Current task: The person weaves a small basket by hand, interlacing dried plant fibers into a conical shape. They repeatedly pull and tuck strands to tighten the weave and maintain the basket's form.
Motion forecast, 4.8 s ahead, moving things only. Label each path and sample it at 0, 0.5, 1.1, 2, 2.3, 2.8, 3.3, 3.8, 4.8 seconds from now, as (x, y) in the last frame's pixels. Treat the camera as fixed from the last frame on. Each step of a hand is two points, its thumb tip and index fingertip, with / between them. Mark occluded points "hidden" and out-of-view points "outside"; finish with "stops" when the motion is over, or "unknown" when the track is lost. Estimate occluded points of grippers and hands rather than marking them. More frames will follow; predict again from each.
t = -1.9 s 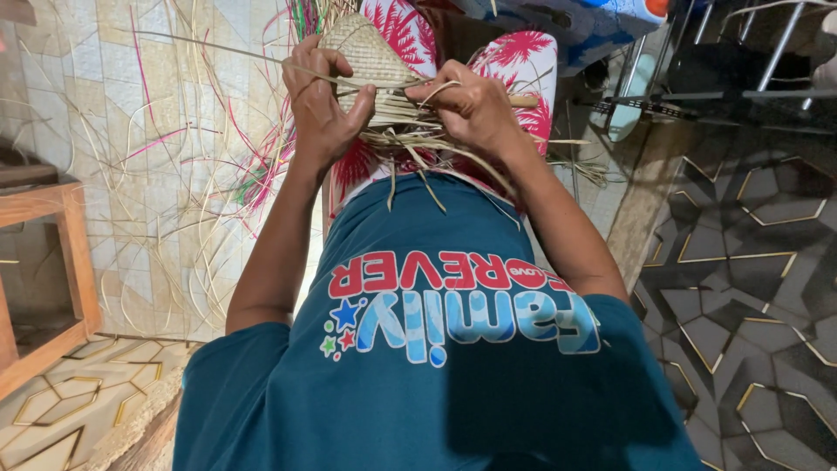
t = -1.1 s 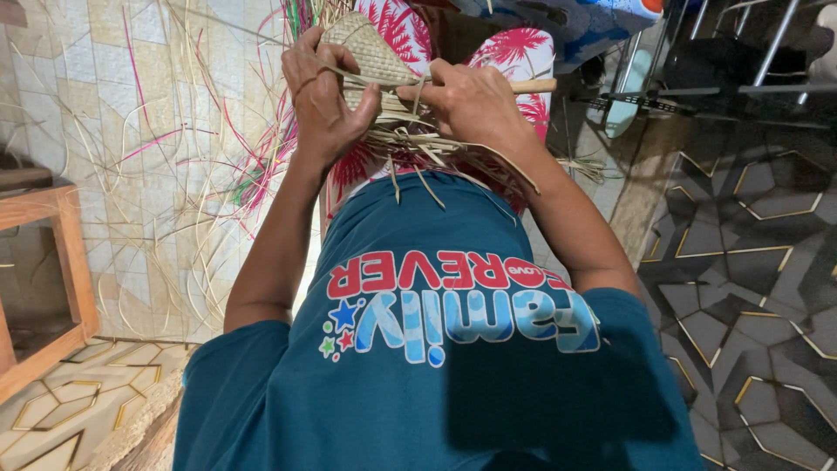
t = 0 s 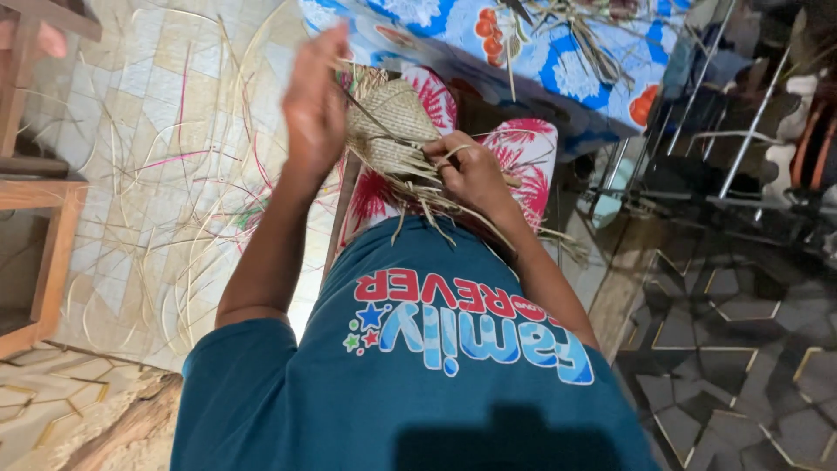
woven straw basket: (390, 128) (378, 107) (377, 108) (388, 103) (388, 98) (390, 97) (392, 98) (388, 77) (368, 77)
wooden-handled weaving needle: (473, 170) (471, 160) (467, 159) (453, 143) (450, 142) (454, 145) (451, 143) (462, 134) (462, 150)
left hand: (339, 55)/(354, 36) (401, 134)/(405, 127) (419, 140)/(413, 139) (366, 110)/(371, 117) (372, 108)/(374, 117) (395, 121)/(397, 115) (393, 109)/(382, 99) (404, 81)/(359, 13) (362, 76)/(323, 16)
right hand: (438, 158)/(427, 150) (418, 141)/(419, 114) (424, 139)/(419, 134) (419, 133)/(417, 124) (418, 135)/(415, 125) (419, 137)/(417, 129) (425, 137)/(411, 116) (445, 134)/(422, 94) (459, 156)/(417, 116)

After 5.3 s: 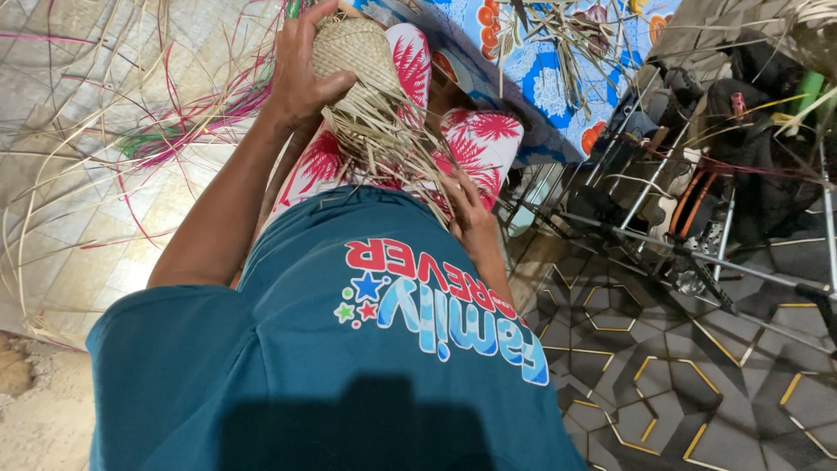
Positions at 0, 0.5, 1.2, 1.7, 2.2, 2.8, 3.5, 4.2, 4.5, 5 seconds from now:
woven straw basket: (358, 76) (362, 75) (380, 92) (384, 93) (387, 96) (385, 96) (389, 98) (392, 100) (386, 97) (387, 96)
wooden-handled weaving needle: (468, 209) (479, 228) (564, 236) (465, 175) (476, 168) (445, 152) (455, 145) (462, 147) (442, 149) (440, 145)
left hand: (346, 77)/(336, 8) (359, 78)/outside (389, 124)/(369, 19) (390, 121)/(374, 21) (372, 74)/(370, 20) (371, 68)/(374, 26) (375, 72)/(378, 37) (378, 77)/(381, 30) (368, 71)/(374, 31) (369, 70)/(378, 44)
right hand: (458, 211)/(444, 177) (462, 221)/(454, 195) (576, 211)/(583, 193) (435, 161)/(436, 168) (474, 157)/(449, 131) (422, 139)/(405, 108) (425, 133)/(410, 107) (427, 133)/(413, 113) (419, 134)/(408, 111) (423, 135)/(406, 109)

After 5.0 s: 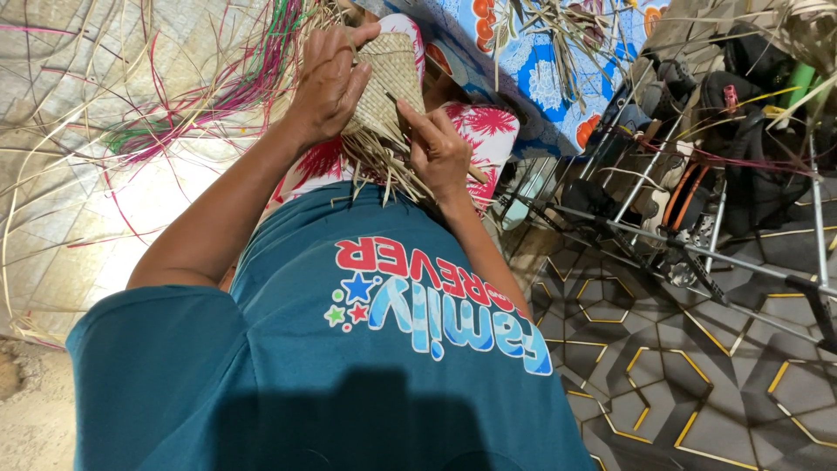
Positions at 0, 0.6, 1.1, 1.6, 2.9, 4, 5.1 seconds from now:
left hand: (367, 63)/(376, 36) (370, 68)/(382, 35) (374, 69)/(386, 39) (373, 70)/(387, 45) (370, 66)/(392, 43) outside (400, 105)/(415, 75)
right hand: (420, 128)/(404, 102) (418, 126)/(402, 101) (416, 129)/(405, 104) (419, 131)/(400, 102) (410, 114)/(408, 111) (401, 112)/(410, 94) (407, 104)/(405, 97)

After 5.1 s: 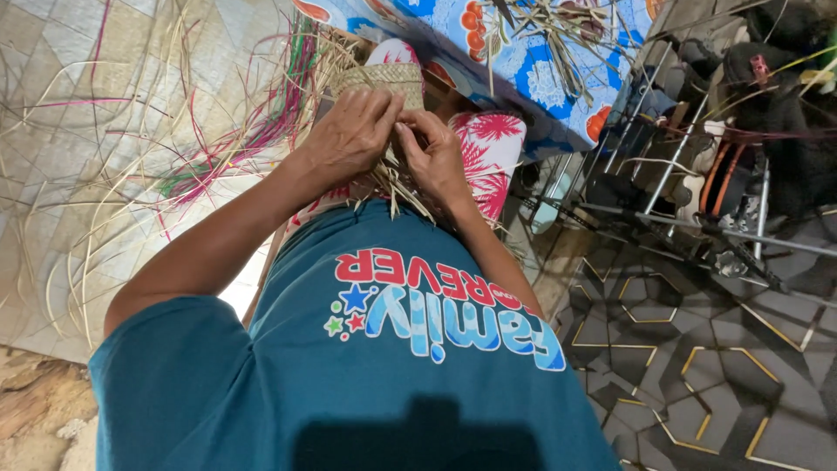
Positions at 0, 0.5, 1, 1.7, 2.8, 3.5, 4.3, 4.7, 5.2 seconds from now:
left hand: (391, 126)/(401, 97) (380, 119)/(370, 124) (397, 133)/(389, 125) (383, 137)/(374, 136) (358, 94)/(357, 106) (361, 96)/(363, 102) (365, 98)/(363, 104) (374, 98)/(370, 103) (369, 105)/(367, 110)
right hand: (395, 125)/(392, 118) (399, 131)/(394, 121) (402, 131)/(393, 123) (400, 138)/(394, 134) (407, 129)/(405, 108) (408, 129)/(406, 108) (409, 131)/(407, 111) (407, 129)/(408, 122) (419, 149)/(400, 123)

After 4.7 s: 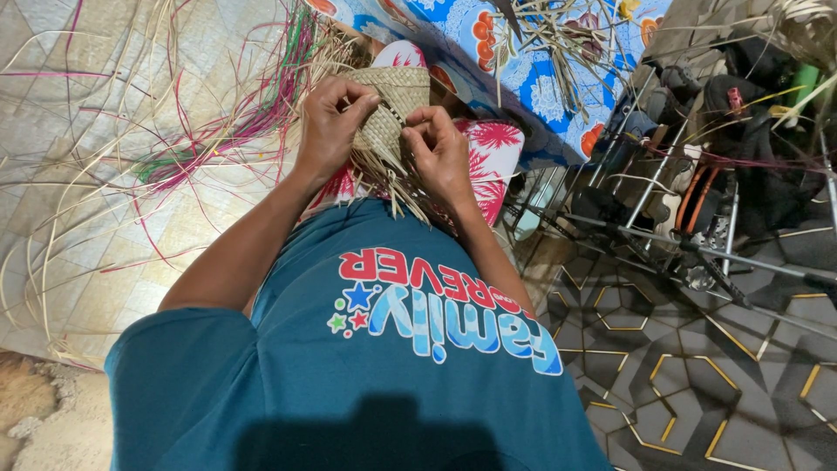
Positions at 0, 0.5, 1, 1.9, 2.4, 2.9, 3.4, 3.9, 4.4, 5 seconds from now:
woven straw basket: (385, 118) (387, 117) (387, 118) (375, 118) (377, 120) (387, 124) (392, 129) stops
wooden-handled weaving needle: (433, 153) (437, 158) (437, 166) (474, 187) (466, 189) (485, 209) (512, 227) (525, 240) (534, 258) (588, 272)
left hand: (374, 95)/(371, 101) (368, 103)/(365, 107) (392, 86)/(379, 70) (363, 94)/(332, 92) (315, 45)/(356, 87) (365, 100)/(370, 80) (371, 124)/(372, 120) (359, 120)/(365, 118) (378, 124)/(369, 124) (389, 137)/(375, 103)
right hand: (406, 130)/(408, 122) (416, 150)/(399, 123) (414, 154)/(397, 124) (443, 182)/(446, 156) (461, 188)/(444, 161) (454, 205)/(463, 176) (492, 219)/(497, 197) (519, 235)/(515, 213) (534, 255)/(520, 227) (584, 269)/(587, 244)

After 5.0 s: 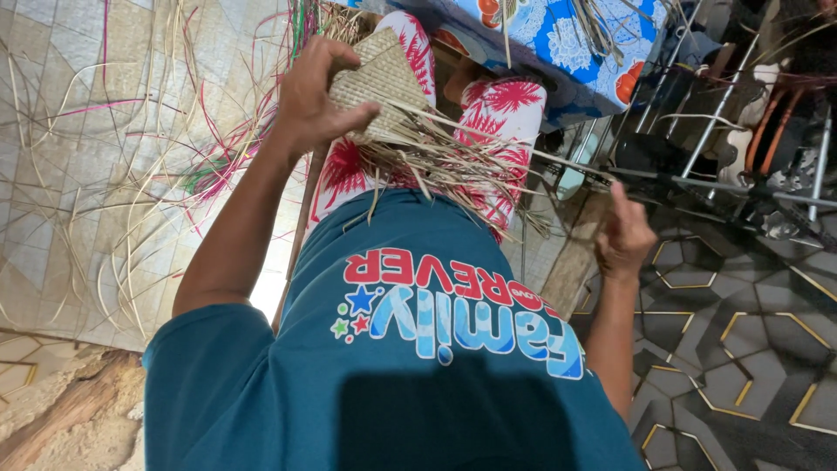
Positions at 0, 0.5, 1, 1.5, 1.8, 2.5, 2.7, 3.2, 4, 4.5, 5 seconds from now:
woven straw basket: (379, 94) (397, 92) (388, 96) (397, 91) (402, 93) (389, 90) (391, 91) stops
wooden-handled weaving needle: (623, 220) (694, 186) (484, 145) (489, 146) (495, 144) (467, 133) (463, 134) (474, 132) (465, 144) (457, 143) (453, 144)
left hand: (373, 102)/(353, 67) (399, 82)/(367, 65) (377, 88)/(362, 68) (386, 85)/(375, 56) (390, 89)/(378, 59) (377, 82)/(369, 56) (375, 82)/(368, 55) (381, 86)/(375, 58) stops
right hand: (619, 217)/(618, 189) (700, 194)/(686, 190) (452, 145)/(431, 115) (449, 149)/(434, 118) (457, 142)/(435, 115) (444, 131)/(420, 108) (437, 134)/(419, 109) (438, 141)/(418, 110) (435, 140)/(416, 114) (434, 133)/(418, 118) (427, 136)/(416, 114)

